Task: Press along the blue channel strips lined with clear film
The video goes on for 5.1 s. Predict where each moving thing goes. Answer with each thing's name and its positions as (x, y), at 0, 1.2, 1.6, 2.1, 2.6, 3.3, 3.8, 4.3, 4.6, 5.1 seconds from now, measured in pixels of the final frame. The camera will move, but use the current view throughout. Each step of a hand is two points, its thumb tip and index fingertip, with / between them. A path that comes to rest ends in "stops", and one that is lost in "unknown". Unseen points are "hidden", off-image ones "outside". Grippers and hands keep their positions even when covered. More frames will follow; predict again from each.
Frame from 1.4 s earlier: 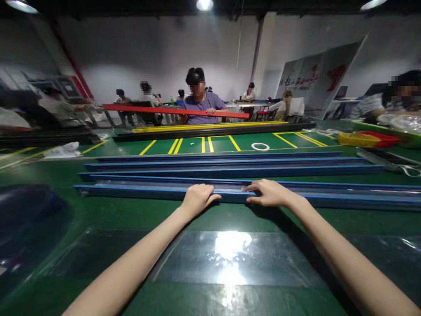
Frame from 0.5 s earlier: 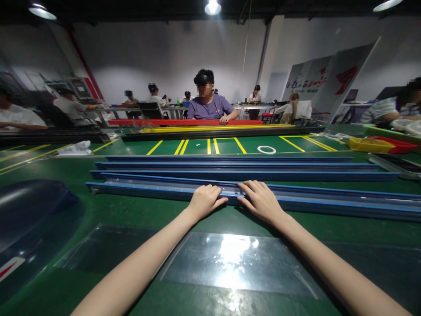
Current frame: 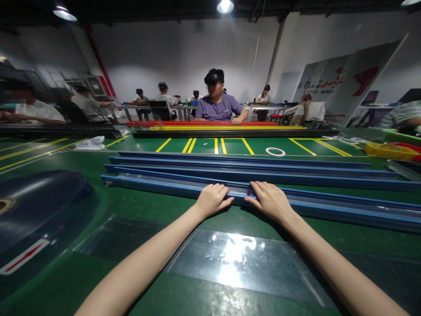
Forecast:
blue channel strip: (272, 199) (289, 201) (288, 204) (289, 203) (289, 203) (291, 202) (291, 203) (291, 213) (291, 213) (296, 217)
left hand: (234, 199)/(227, 195) (237, 203)/(225, 197) (236, 203)/(223, 198) (236, 203)/(223, 198) (236, 202)/(224, 198) (234, 204)/(226, 195) (226, 205)/(218, 196) (236, 216)/(224, 205) (234, 215)/(223, 207) (213, 199)/(205, 206)
right hand: (246, 198)/(250, 185) (286, 203)/(282, 191) (285, 204)/(282, 191) (286, 203)/(282, 190) (284, 202)/(282, 190) (234, 186)/(236, 185) (231, 189)/(236, 190) (241, 199)/(243, 197) (244, 202)/(245, 199) (252, 207)/(250, 199)

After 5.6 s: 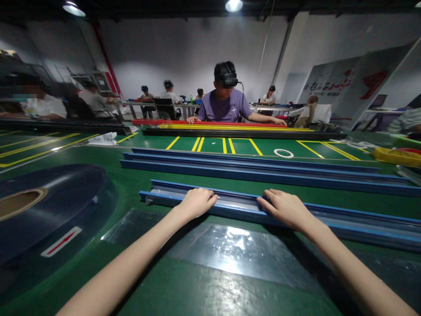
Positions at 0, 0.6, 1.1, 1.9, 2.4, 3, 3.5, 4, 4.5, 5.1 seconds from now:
blue channel strip: (314, 219) (306, 216) (302, 216) (292, 215) (294, 215) (295, 217) (303, 213) (316, 220) (312, 216) (267, 197)
left hand: (216, 196)/(210, 204) (207, 193)/(204, 201) (206, 192)/(204, 200) (199, 193)/(192, 201) (178, 189)/(178, 196) (169, 184)/(162, 192) (199, 181)/(195, 184) (251, 200)/(245, 197) (243, 195)/(238, 197) (199, 180)/(201, 178)
right hand: (259, 198)/(265, 202) (219, 192)/(223, 195) (221, 193)/(222, 195) (222, 193)/(222, 195) (222, 193)/(222, 195) (222, 193)/(222, 195) (223, 192)/(223, 194) (255, 186)/(253, 190) (263, 186)/(262, 193) (288, 191)/(286, 190)

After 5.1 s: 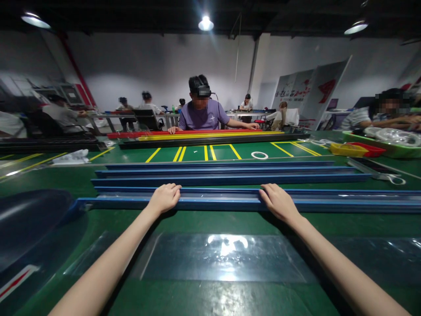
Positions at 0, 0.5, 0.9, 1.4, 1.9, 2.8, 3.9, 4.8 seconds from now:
blue channel strip: (243, 199) (234, 199) (228, 196) (218, 194) (223, 196) (216, 192) (221, 184) (228, 182)
left hand: (178, 191)/(181, 189) (191, 192)/(191, 187) (215, 189)/(212, 187) (196, 186)/(196, 183) (191, 187)/(192, 186) (175, 185)/(175, 178) (173, 180)/(173, 174) (193, 166)/(191, 162)
right hand: (260, 191)/(260, 190) (259, 190)/(261, 194) (243, 188)/(247, 191) (225, 186)/(232, 188) (227, 189)/(233, 189) (237, 184)/(240, 184) (250, 177)/(252, 177) (247, 166)/(247, 167)

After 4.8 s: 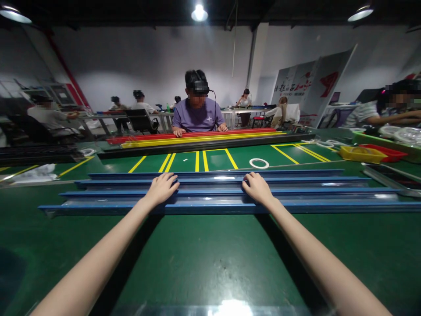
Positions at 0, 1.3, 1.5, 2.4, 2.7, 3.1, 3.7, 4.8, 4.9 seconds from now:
blue channel strip: (214, 179) (218, 175) (218, 168) (209, 228) (213, 240) (215, 246) (206, 245) (177, 246) (168, 245)
left hand: (178, 184)/(177, 177) (210, 175)/(204, 169) (207, 170)/(201, 163) (203, 229)/(197, 204) (201, 236)/(195, 212) (201, 242)/(195, 218) (213, 234)/(211, 219) (147, 223)/(155, 221) (138, 223)/(148, 219)
right hand: (244, 182)/(245, 181) (230, 174)/(237, 168) (229, 168)/(237, 161) (238, 229)/(248, 208) (235, 238)/(247, 217) (235, 245)/(246, 223) (245, 236)/(243, 217) (283, 225)/(279, 221) (288, 224)/(284, 225)

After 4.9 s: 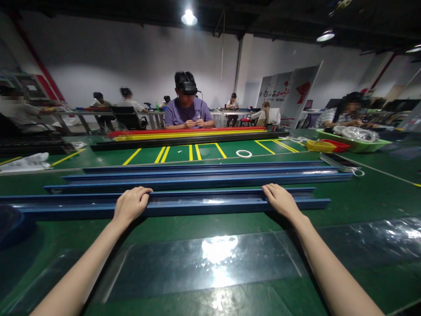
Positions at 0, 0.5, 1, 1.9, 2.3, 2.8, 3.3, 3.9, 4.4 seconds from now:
blue channel strip: (174, 203) (164, 204) (156, 206) (145, 202) (138, 202) stops
clear plastic film strip: (253, 257) (253, 257) (253, 257) (253, 257) (253, 257) (255, 256) (256, 252) (256, 248) (247, 219)
left hand: (146, 193)/(153, 193) (197, 195)/(199, 191) (223, 200)/(219, 195) (191, 194)/(193, 188) (192, 194)/(194, 188) (192, 194)/(193, 188) (209, 212)/(205, 216) (201, 237)/(196, 233) (169, 208)/(173, 212)
right hand: (262, 188)/(261, 192) (260, 188)/(258, 197) (240, 190)/(241, 198) (248, 192)/(246, 191) (235, 238)/(234, 229) (243, 252)/(240, 238) (243, 244)/(242, 243) (239, 234)/(239, 234) (240, 202)/(242, 207)

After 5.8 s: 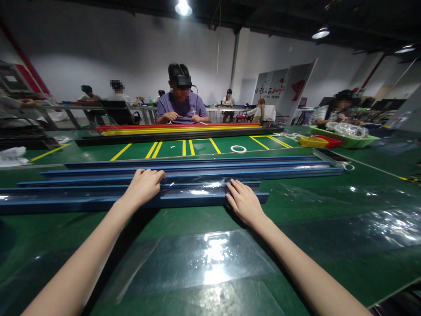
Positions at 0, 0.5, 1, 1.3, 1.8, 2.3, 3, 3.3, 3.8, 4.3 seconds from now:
left hand: (156, 180)/(164, 181) (157, 170)/(158, 175) (177, 183)/(177, 180) (203, 199)/(205, 188) (184, 196)/(189, 187) (190, 191)/(189, 182) (189, 196)/(191, 185) (175, 196)/(180, 185) (194, 194)/(194, 183) (181, 194)/(183, 183)
right hand: (227, 195)/(227, 185) (225, 197)/(224, 185) (223, 200)/(223, 185) (222, 201)/(222, 186) (229, 192)/(231, 182) (223, 199)/(224, 188) (234, 189)/(232, 181) (239, 190)/(236, 182) (232, 193)/(230, 186) (239, 188)/(236, 183)

